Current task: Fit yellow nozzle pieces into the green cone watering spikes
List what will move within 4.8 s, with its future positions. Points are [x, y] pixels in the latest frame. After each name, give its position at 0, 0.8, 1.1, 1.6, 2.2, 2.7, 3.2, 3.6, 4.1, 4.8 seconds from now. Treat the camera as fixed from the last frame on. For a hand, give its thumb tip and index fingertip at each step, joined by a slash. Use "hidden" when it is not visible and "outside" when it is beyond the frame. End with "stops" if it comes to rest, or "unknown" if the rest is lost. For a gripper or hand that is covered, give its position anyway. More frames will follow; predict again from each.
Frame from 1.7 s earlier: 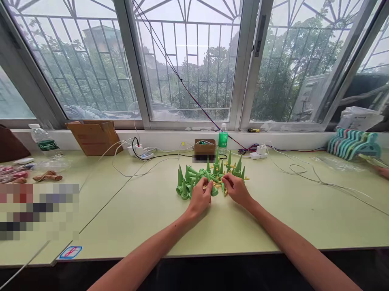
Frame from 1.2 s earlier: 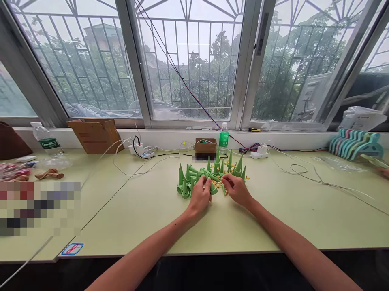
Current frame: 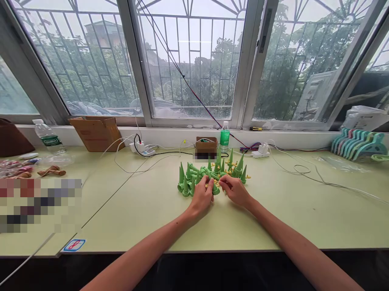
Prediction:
left hand: [216, 179]/[212, 186] [216, 179]/[212, 187] [216, 180]/[212, 187] [218, 182]/[213, 187] [220, 187]/[214, 187] stops

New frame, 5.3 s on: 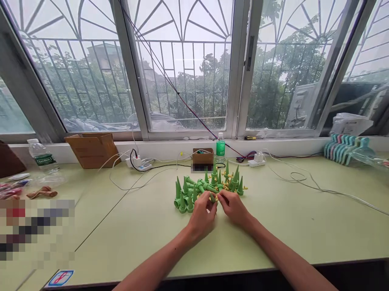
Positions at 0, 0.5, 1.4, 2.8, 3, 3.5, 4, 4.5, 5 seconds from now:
green cone watering spike: [213, 198] [215, 200] [217, 198] [220, 203] [220, 203] [218, 202] [218, 201] [219, 201] [220, 198]
small yellow nozzle piece: [217, 197] [219, 197] [220, 195] [221, 194] [221, 194] [221, 193] [222, 193] [224, 193] [224, 192]
left hand: [217, 203]/[218, 200] [213, 195]/[216, 197] [216, 196]/[216, 195] [220, 203]/[216, 192] [220, 203]/[217, 193] [218, 204]/[216, 192] [218, 204]/[217, 193] [219, 205]/[221, 197] [218, 205]/[219, 194]
right hand: [219, 195]/[221, 203] [220, 195]/[223, 203] [221, 193]/[222, 200] [222, 193]/[224, 201] [221, 192]/[225, 201] [221, 193]/[225, 202] [223, 192]/[227, 201] [224, 192]/[229, 201] [225, 192]/[231, 202]

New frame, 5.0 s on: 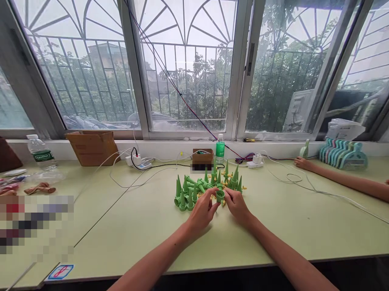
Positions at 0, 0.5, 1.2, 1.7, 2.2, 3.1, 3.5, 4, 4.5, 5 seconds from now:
left hand: [218, 203]/[219, 192] [218, 203]/[219, 197] [214, 205]/[219, 201] [215, 204]/[217, 195] [213, 190]/[212, 200] [219, 196]/[216, 204] [219, 198]/[217, 202] stops

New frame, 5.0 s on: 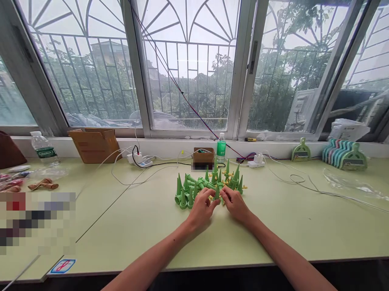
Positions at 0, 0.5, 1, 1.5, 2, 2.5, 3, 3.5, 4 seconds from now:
left hand: [219, 200]/[218, 200] [219, 198]/[217, 199] [219, 199]/[219, 197] [216, 191]/[216, 203] [217, 192]/[219, 208] [219, 195]/[218, 205] [220, 197]/[217, 200] stops

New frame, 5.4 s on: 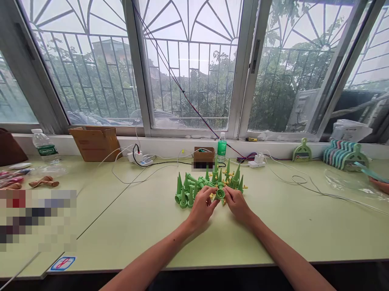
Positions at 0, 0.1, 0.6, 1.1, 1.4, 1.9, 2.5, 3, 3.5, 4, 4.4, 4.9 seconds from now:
left hand: [220, 199]/[221, 193] [220, 198]/[221, 193] [218, 194]/[216, 200] [215, 189]/[221, 207] [215, 190]/[220, 207] [219, 194]/[219, 207] [221, 198]/[218, 205] [221, 200]/[219, 200] [221, 201]/[220, 200] [220, 202]/[223, 201] [219, 200]/[221, 199] [218, 194]/[217, 203]

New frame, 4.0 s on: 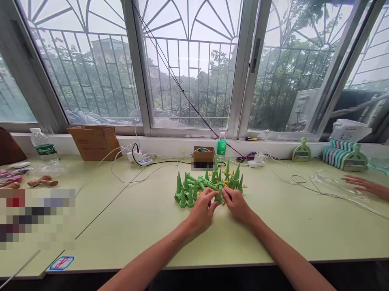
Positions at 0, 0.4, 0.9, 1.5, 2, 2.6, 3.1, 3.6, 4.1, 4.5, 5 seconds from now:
left hand: [220, 201]/[222, 201] [218, 200]/[220, 199] [218, 193]/[217, 203] [218, 190]/[220, 209] [219, 193]/[218, 206] [221, 198]/[219, 203] [221, 199]/[217, 200] [220, 200]/[217, 196] [221, 200]/[219, 192] [221, 200]/[221, 189] [221, 199]/[222, 188]

